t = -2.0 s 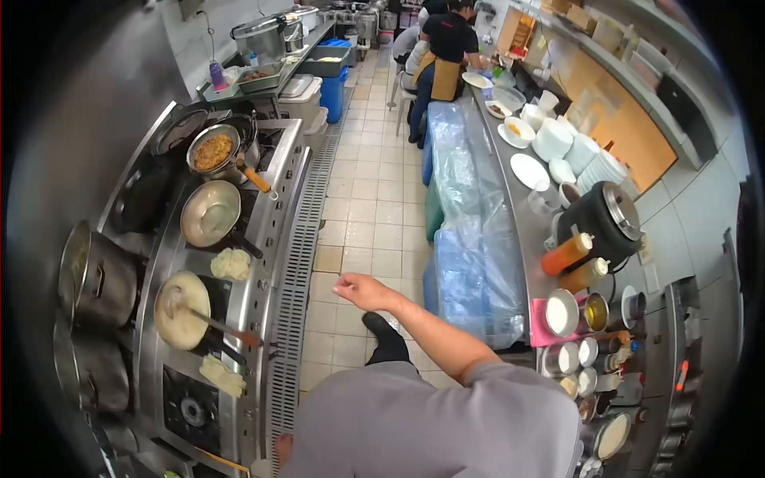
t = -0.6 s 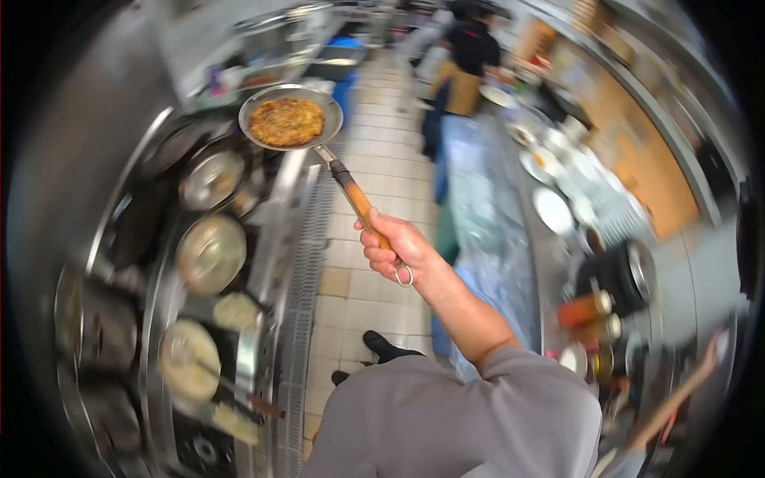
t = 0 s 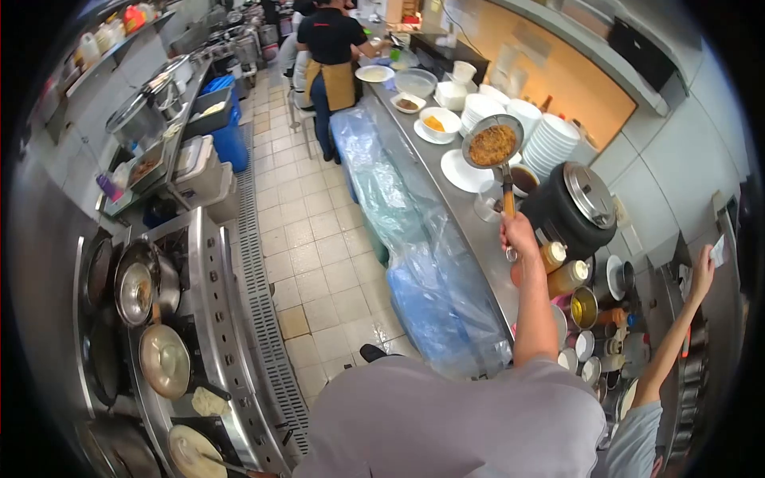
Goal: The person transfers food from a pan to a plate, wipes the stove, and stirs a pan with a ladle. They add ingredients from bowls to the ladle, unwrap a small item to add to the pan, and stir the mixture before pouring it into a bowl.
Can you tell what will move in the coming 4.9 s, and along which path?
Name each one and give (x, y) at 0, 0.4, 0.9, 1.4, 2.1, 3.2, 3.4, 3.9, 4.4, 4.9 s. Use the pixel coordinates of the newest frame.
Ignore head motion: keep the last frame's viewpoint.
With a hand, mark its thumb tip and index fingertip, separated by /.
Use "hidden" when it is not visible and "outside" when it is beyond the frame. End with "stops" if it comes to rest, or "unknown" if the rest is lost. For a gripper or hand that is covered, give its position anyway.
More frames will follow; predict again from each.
mesh strainer with wooden handle: (495, 148) (504, 149) (499, 142) (348, 103) (132, 296) stops
round fried omelette: (491, 145) (475, 161) (467, 170) stops
left hand: (296, 424)/(302, 426) (304, 409)/(308, 411) (303, 409)/(306, 409) (313, 424)/(314, 425) outside outside outside outside outside unknown
right hand: (503, 214)/(505, 222) (515, 206)/(518, 212) (530, 201)/(536, 206) (434, 210)/(431, 209) (174, 273)/(183, 273) (314, 460)/(305, 455) outside outside outside outside

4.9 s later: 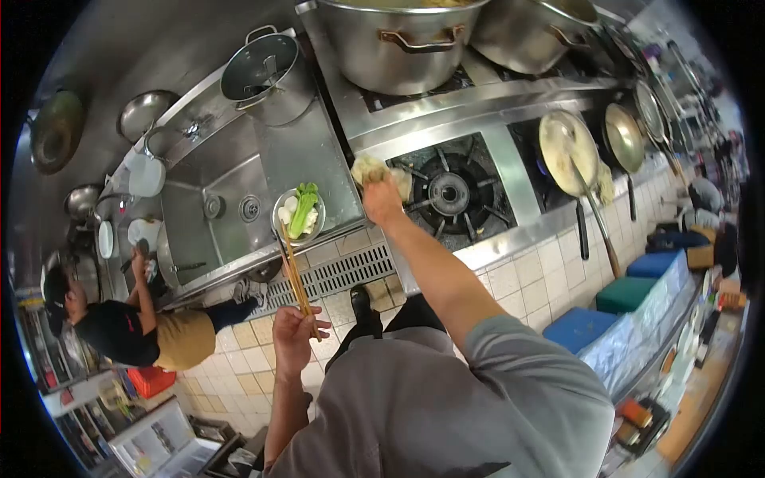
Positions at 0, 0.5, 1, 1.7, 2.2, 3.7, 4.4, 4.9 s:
long wooden chopsticks: (298, 283) (306, 302) (402, 287) (454, 292) (415, 296) (258, 237) (256, 254) (317, 248)
pale yellow cloth: (381, 177) (418, 277) (526, 226) (524, 172) (519, 126) (370, 154) (443, 133) (388, 224)
left hand: (309, 318)/(300, 316) (306, 317)/(301, 316) (395, 310)/(388, 309) (435, 311)/(429, 312) (406, 316)/(399, 319) (275, 275)/(272, 273) (274, 294)/(267, 295) (323, 277)/(323, 266)
right hand: (369, 193)/(368, 183) (408, 304)/(405, 283) (532, 248)/(533, 231) (567, 236)/(571, 223) (546, 140)/(551, 128) (373, 138)/(373, 141) (424, 146)/(428, 145) (389, 249)/(382, 230)

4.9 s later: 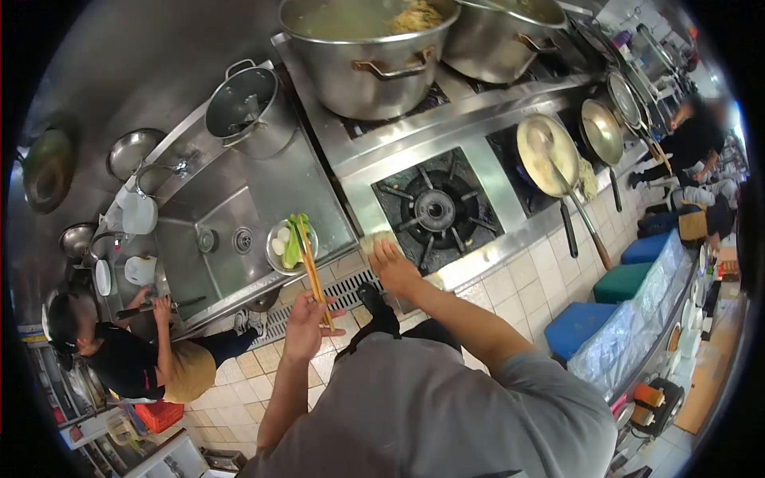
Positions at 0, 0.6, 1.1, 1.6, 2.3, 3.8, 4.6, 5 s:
long wooden chopsticks: (313, 277) (354, 327) (407, 325) (657, 228) (639, 148) (623, 150) stops
pale yellow cloth: (379, 245) (444, 289) (401, 284) (406, 289) stops
metal ladle with wooden handle: (574, 198) (574, 198) (574, 198) (574, 198) (574, 198) (574, 198) (615, 200) (609, 182)
left hand: (322, 304)/(320, 293) (366, 349)/(365, 341) (416, 346)/(415, 336) (593, 291)/(593, 276) (515, 349)/(503, 344) (538, 350)/(524, 350) (546, 268)/(540, 270) (459, 367)/(461, 368)
right hand: (382, 270)/(374, 252) (477, 313)/(464, 298) (456, 325)/(449, 319) (642, 243)/(636, 243) (637, 158)/(634, 157) (642, 174)/(637, 176) (632, 240)/(627, 233) (631, 208)/(627, 198)

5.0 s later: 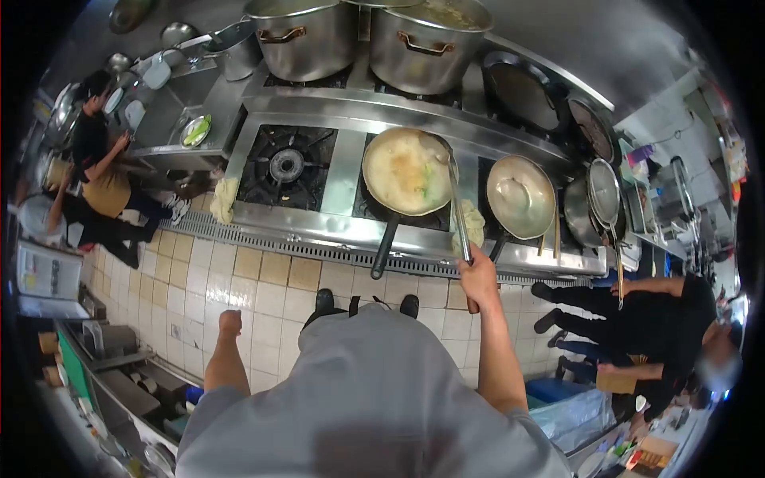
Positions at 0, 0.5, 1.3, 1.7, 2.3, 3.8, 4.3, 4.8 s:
metal ladle with wooden handle: (460, 221) (454, 227) (449, 225) (450, 239) (456, 232) (456, 227) (443, 235) (446, 239)
left hand: (239, 315)/(241, 318) (301, 355)/(298, 352) (282, 332)/(278, 327) (283, 349)/(280, 347) (285, 329)/(281, 326) (288, 331)/(285, 328) stops
right hand: (465, 257)/(466, 243) (472, 258)/(468, 259) (462, 260)/(457, 256) (478, 266)/(463, 263) (476, 269)/(465, 262) (462, 257)/(459, 252) (463, 267)/(453, 262) (464, 272)/(452, 266)

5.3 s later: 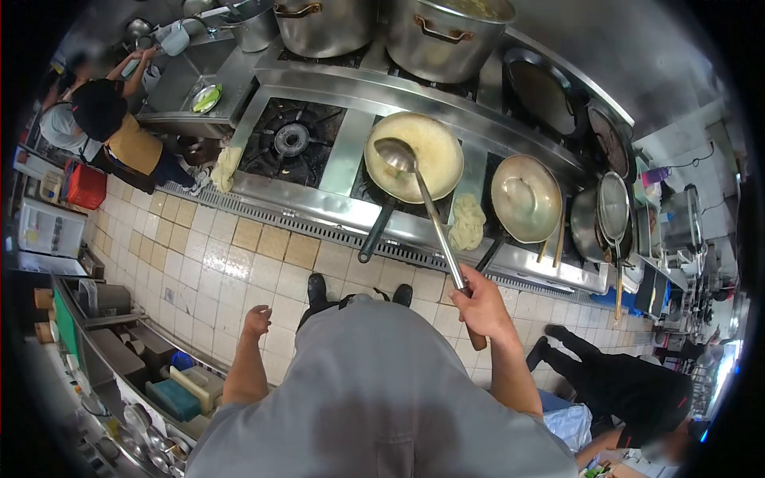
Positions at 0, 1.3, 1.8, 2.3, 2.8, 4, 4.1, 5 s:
metal ladle with wooden handle: (438, 228) (439, 228) (468, 221) (443, 230) (437, 234) (445, 230) (445, 230) (418, 237)
left hand: (270, 310)/(268, 307) (274, 313)/(271, 311) (272, 312)/(270, 310) (275, 305)/(273, 303) (272, 310)/(271, 308) (274, 313)/(271, 310) (273, 310)/(271, 308) (328, 234)/(336, 222)
right hand: (455, 294)/(453, 274) (466, 263)/(450, 256) (469, 277)/(469, 259) (457, 265)/(448, 263) (464, 269)/(448, 263) (467, 264)/(454, 257) (469, 265)/(453, 257) (404, 304)/(422, 279)

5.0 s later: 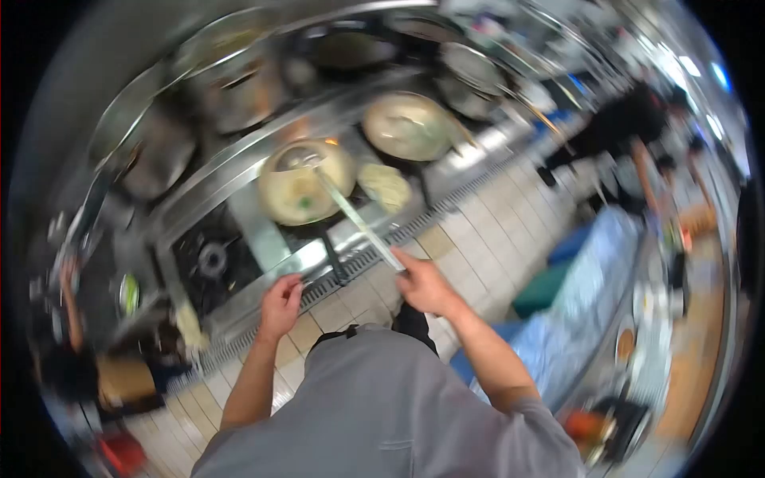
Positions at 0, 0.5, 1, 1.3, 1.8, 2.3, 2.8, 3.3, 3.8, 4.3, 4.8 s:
metal ladle with wooden handle: (359, 223) (518, 394) (516, 438) (541, 458) outside outside stops
left hand: (301, 290)/(297, 277) (516, 391)/(538, 392) (535, 423)/(525, 423) (561, 452)/(551, 449) outside outside outside outside stops
right hand: (401, 276)/(393, 247) (503, 463)/(511, 447) outside outside outside outside outside outside outside outside outside

